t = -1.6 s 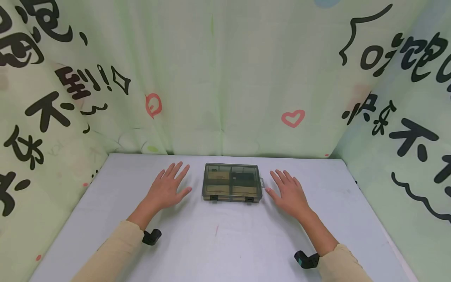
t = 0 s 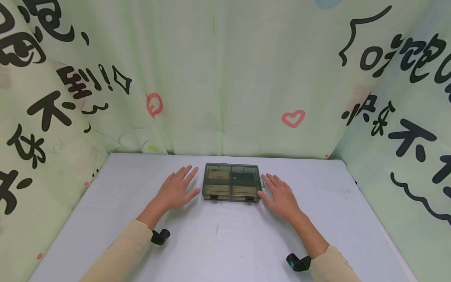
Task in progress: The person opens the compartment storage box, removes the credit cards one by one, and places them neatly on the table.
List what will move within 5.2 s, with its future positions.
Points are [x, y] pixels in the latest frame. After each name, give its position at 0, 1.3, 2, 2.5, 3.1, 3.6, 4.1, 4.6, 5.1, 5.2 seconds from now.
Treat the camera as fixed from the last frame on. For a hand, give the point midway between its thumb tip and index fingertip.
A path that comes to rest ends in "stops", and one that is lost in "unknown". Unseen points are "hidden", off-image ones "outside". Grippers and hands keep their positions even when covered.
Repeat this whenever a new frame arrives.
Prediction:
left hand: [205, 177] [215, 180] stops

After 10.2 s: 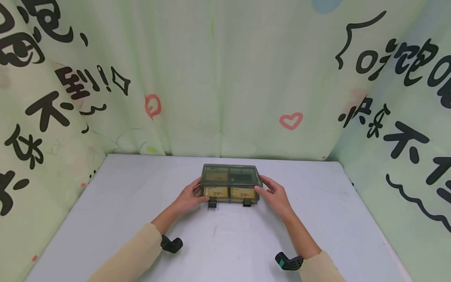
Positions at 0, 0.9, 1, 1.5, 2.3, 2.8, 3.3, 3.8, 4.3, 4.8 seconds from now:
translucent gray compartment storage box: [230, 184] [230, 183] [230, 183] [230, 183] [230, 180] [230, 178] [230, 176] [230, 175] stops
right hand: [262, 180] [267, 172] [267, 172] [266, 168] [266, 164] [265, 162] stops

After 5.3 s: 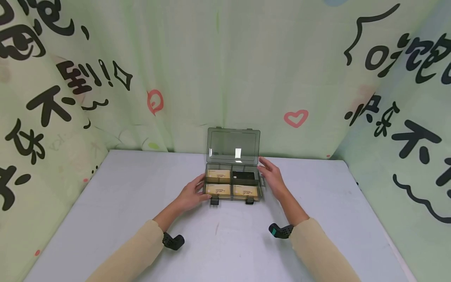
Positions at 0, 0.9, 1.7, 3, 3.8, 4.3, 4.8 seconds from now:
right hand: [264, 161] [258, 171] stops

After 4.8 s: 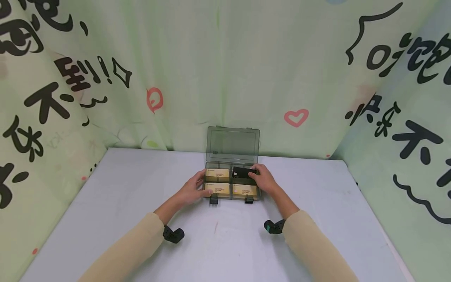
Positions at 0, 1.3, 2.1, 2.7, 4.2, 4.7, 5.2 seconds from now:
black credit card: [245, 172] [250, 167] [257, 165] [262, 167] [275, 171] [274, 176] [273, 178]
right hand: [255, 172] [262, 165] [270, 165] [277, 166] [289, 169] [288, 173] [286, 174]

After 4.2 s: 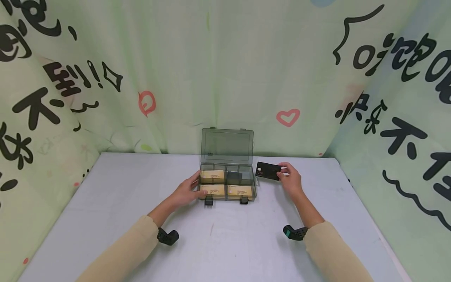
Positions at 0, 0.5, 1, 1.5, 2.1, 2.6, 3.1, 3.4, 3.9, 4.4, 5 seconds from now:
right hand: [283, 168] [282, 172] [280, 174] [277, 174] [276, 175] [276, 175] [275, 173] [272, 172] [265, 169] [255, 167] [246, 168]

